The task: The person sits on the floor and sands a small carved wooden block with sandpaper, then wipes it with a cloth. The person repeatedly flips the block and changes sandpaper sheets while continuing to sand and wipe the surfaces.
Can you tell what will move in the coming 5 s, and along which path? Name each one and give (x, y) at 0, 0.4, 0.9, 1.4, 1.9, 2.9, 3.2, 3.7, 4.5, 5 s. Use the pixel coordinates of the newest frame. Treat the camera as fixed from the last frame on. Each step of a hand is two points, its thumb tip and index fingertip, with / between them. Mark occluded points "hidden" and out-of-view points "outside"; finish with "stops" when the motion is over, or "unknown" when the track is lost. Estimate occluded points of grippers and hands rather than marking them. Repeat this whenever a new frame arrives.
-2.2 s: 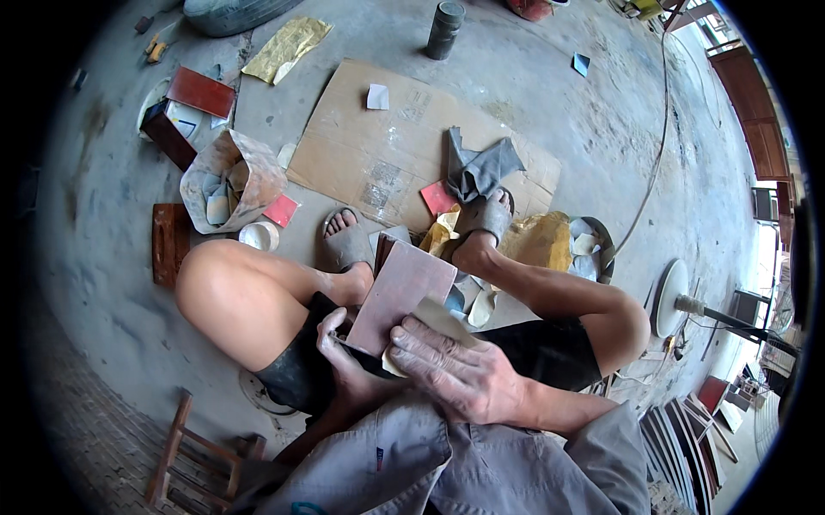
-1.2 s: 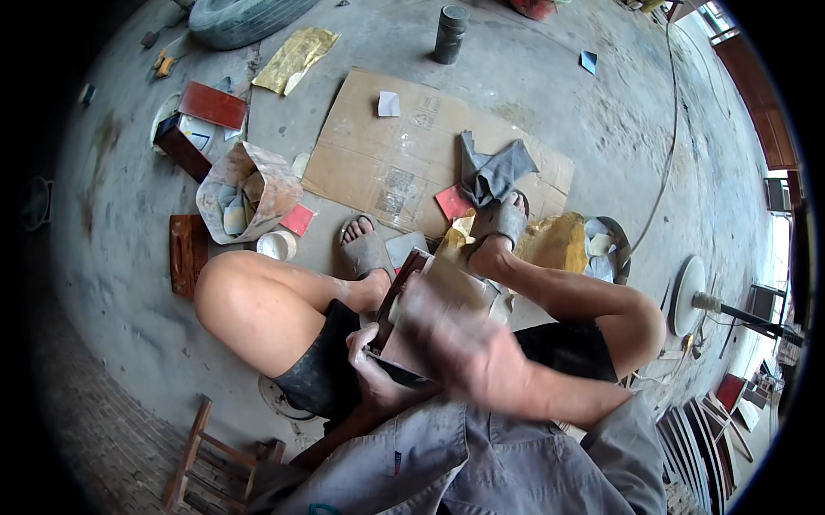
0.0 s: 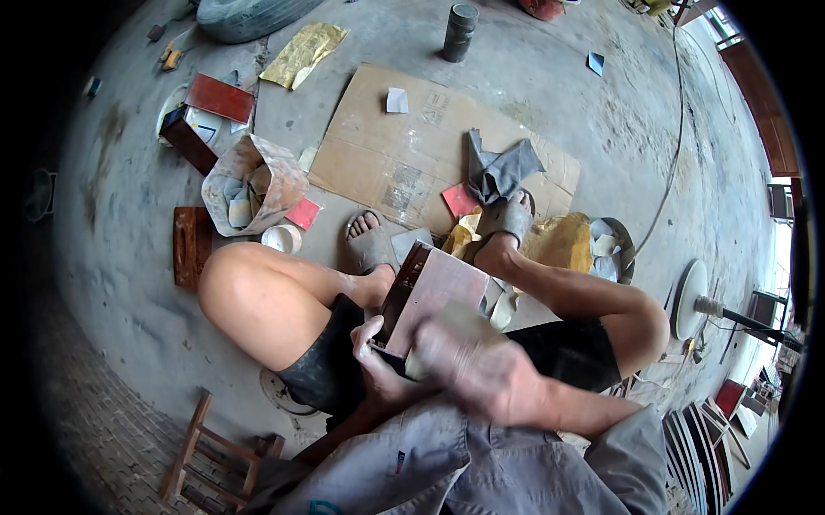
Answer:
carved wooden box: (428, 303) (426, 329) (434, 297) (451, 289) (428, 312) (432, 317) (434, 323) (422, 329) (430, 302) (439, 290)
tan sandpaper piece: (451, 328) (478, 246) (487, 332) (450, 311) (483, 265) (532, 292) (560, 247) (494, 262) (501, 346) (482, 327)
left hand: (450, 355)/(373, 321) (453, 362)/(389, 328) (428, 335)/(392, 312) (450, 342)/(402, 307) (453, 357)/(388, 320) (467, 370)/(391, 328) (466, 370)/(391, 332) (452, 367)/(405, 341) (461, 358)/(395, 312) (447, 341)/(427, 307)
right hand: (467, 365)/(437, 327) (462, 305)/(442, 265) (469, 384)/(444, 354) (445, 381)/(415, 340) (463, 327)/(442, 287) (511, 336)/(487, 307) (534, 287)/(521, 250) (481, 320)/(451, 282) (471, 383)/(452, 359) (463, 374)/(437, 342)

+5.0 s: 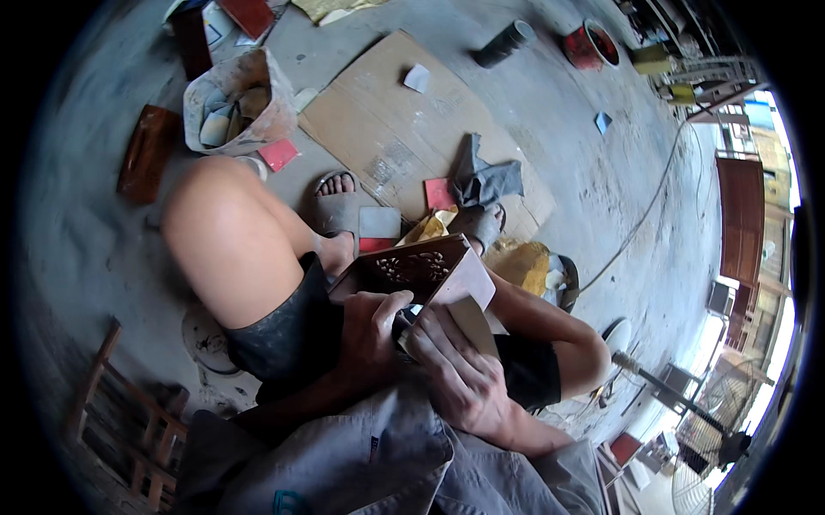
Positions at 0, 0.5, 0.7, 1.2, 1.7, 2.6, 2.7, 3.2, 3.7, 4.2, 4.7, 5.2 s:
carved wooden box: (419, 277) (418, 277) (400, 295) (405, 291) (408, 256) (417, 147) (417, 151) (417, 144) (411, 141) (415, 143) stops
tan sandpaper piece: (467, 324) (437, 324) (486, 278) (511, 259) hidden hidden hidden hidden hidden hidden hidden hidden
red sandpaper piece: (440, 194) (440, 194) (440, 194) (440, 194) (440, 194) (440, 194) (440, 194) (441, 191) (451, 195) (480, 176) (446, 152) (440, 128)
crumpled yellow sandpaper sheet: (427, 228) (427, 228) (427, 228) (427, 228) (427, 228) (415, 247) (402, 255) stops
left hand: (412, 330)/(405, 291) (428, 355)/(385, 295) (428, 359)/(381, 296) (423, 358)/(366, 294) (408, 313)/(359, 257) (415, 186)/(387, 136) (411, 192)/(384, 140) (411, 186)/(381, 137) (408, 181)/(376, 133) (408, 181)/(373, 135) (421, 188)/(385, 136) (423, 189)/(391, 139)
right hand: (432, 368)/(422, 330) (417, 368)/(396, 335) (443, 330)/(436, 286) (481, 289)/(481, 261) (427, 290)/(422, 286) (406, 222)/(406, 219) (413, 217)/(416, 210) (429, 211)/(435, 210) (454, 209)/(447, 208) (496, 194)/(498, 190) (440, 196)/(436, 163) (437, 163)/(431, 126)

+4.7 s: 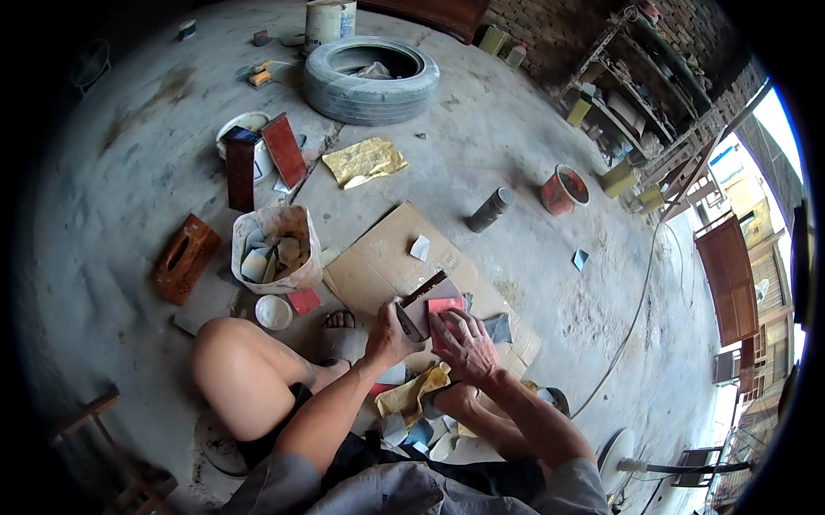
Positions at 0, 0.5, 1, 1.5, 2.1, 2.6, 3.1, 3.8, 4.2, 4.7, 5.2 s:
red sandpaper piece: (445, 313) (441, 295) (465, 285) (444, 307) (454, 315) (429, 330) (460, 283) (409, 338) (429, 390) hidden hidden
small gray wiping cloth: hidden hidden hidden hidden hidden hidden hidden hidden hidden (429, 410) (445, 364)
right hand: (439, 348)/(437, 322) (438, 322)/(433, 292) (452, 313)/(450, 284) (440, 334)/(438, 306) (449, 341)/(444, 313) (424, 364)/(419, 335) (447, 309)/(449, 280) (415, 359)/(405, 331) (442, 385)/(439, 385) (415, 384)/(416, 377) (447, 370)/(454, 360)

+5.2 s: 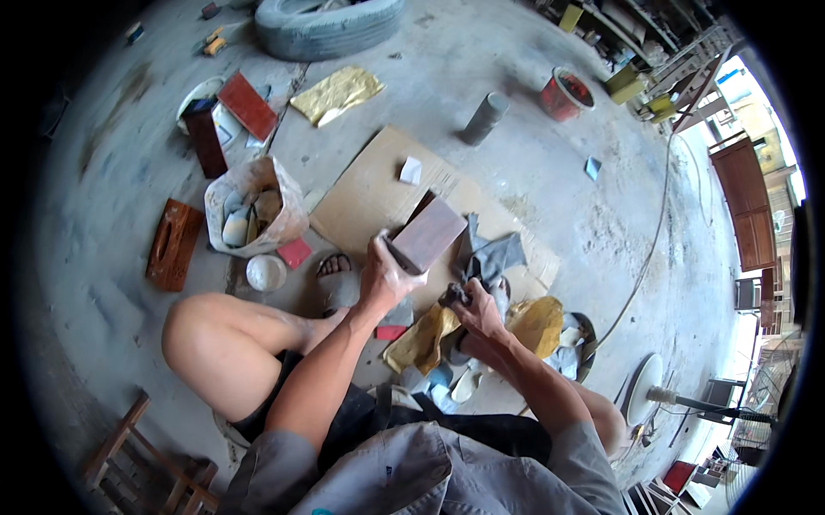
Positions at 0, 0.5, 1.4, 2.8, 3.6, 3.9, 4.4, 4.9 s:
small gray wiping cloth: (454, 296) (448, 228) (416, 254) (437, 268) (452, 217) (435, 209) (445, 228) (409, 264)
left hand: (424, 273)/(385, 234) (432, 283)/(391, 247) (436, 285)/(395, 247) (442, 288)/(395, 245) (433, 281)/(391, 243) (436, 285)/(391, 246) (445, 285)/(404, 242) (422, 274)/(403, 253)
right hand: (457, 303)/(464, 291) (444, 245)/(443, 226) (438, 273)/(412, 248) (460, 289)/(432, 266) (466, 244)/(450, 213) (452, 237)/(437, 203) (455, 259)/(437, 227) (430, 295)/(408, 258)

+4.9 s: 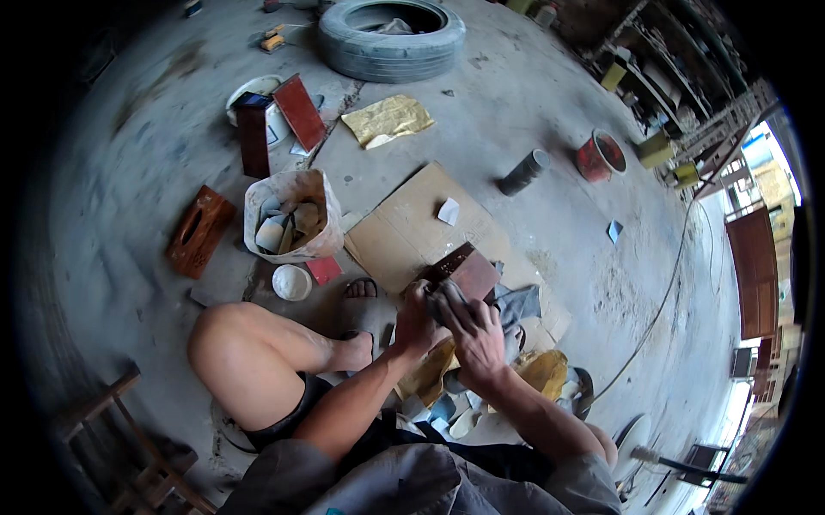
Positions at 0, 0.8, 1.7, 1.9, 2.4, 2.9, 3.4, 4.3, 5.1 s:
carved wooden box: (464, 276) (455, 284) (453, 284) (456, 282) (449, 287) (470, 280) (463, 277) (449, 280) (475, 268)
small gray wiping cloth: (442, 304) (481, 259) (487, 266) (481, 286) (471, 248) (448, 311) (432, 300) (490, 252) (413, 386)
left hand: (449, 314)/(435, 291) (463, 322)/(426, 281) (457, 325)/(417, 281) (460, 323)/(420, 279) (455, 329)/(420, 284) (451, 320)/(428, 286) (450, 322)/(426, 286) (447, 316)/(416, 278) (462, 305)/(440, 258)
right hand: (456, 335)/(444, 298) (485, 283)/(481, 249) (495, 293)/(487, 257) (484, 318)/(475, 284) (478, 278)/(472, 244) (453, 342)/(441, 309) (444, 334)/(434, 301) (487, 273)/(484, 244) (490, 318)/(497, 304)

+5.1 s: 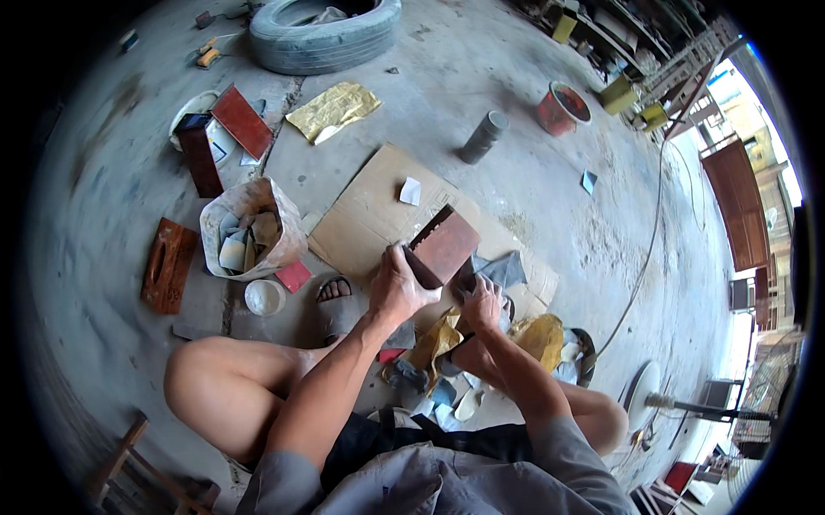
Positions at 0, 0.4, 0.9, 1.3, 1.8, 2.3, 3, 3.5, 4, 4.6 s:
carved wooden box: (441, 247) (439, 257) (435, 272) (435, 274) (432, 259) (437, 258) (456, 244) (452, 239) (451, 249) (424, 261)
thin small stick: hidden hidden hidden hidden hidden (408, 344) (267, 302) hidden hidden (434, 261)
left hand: (436, 287)/(402, 244) (442, 297)/(409, 251) (451, 317)/(419, 271) (450, 320)/(419, 274) (435, 304)/(397, 260) (432, 300)/(395, 258) (461, 279)/(437, 227) (467, 271)/(447, 225) (448, 288)/(421, 241) (420, 305)/(387, 262)
right hand: (470, 293)/(474, 276) (532, 299)/(553, 279) (551, 334)/(572, 321) (551, 330)/(556, 329) (503, 273)/(506, 274) (390, 359)/(383, 347) (270, 325)/(272, 324) (267, 315)/(269, 314) (335, 332)/(334, 330) (446, 268)/(436, 257)

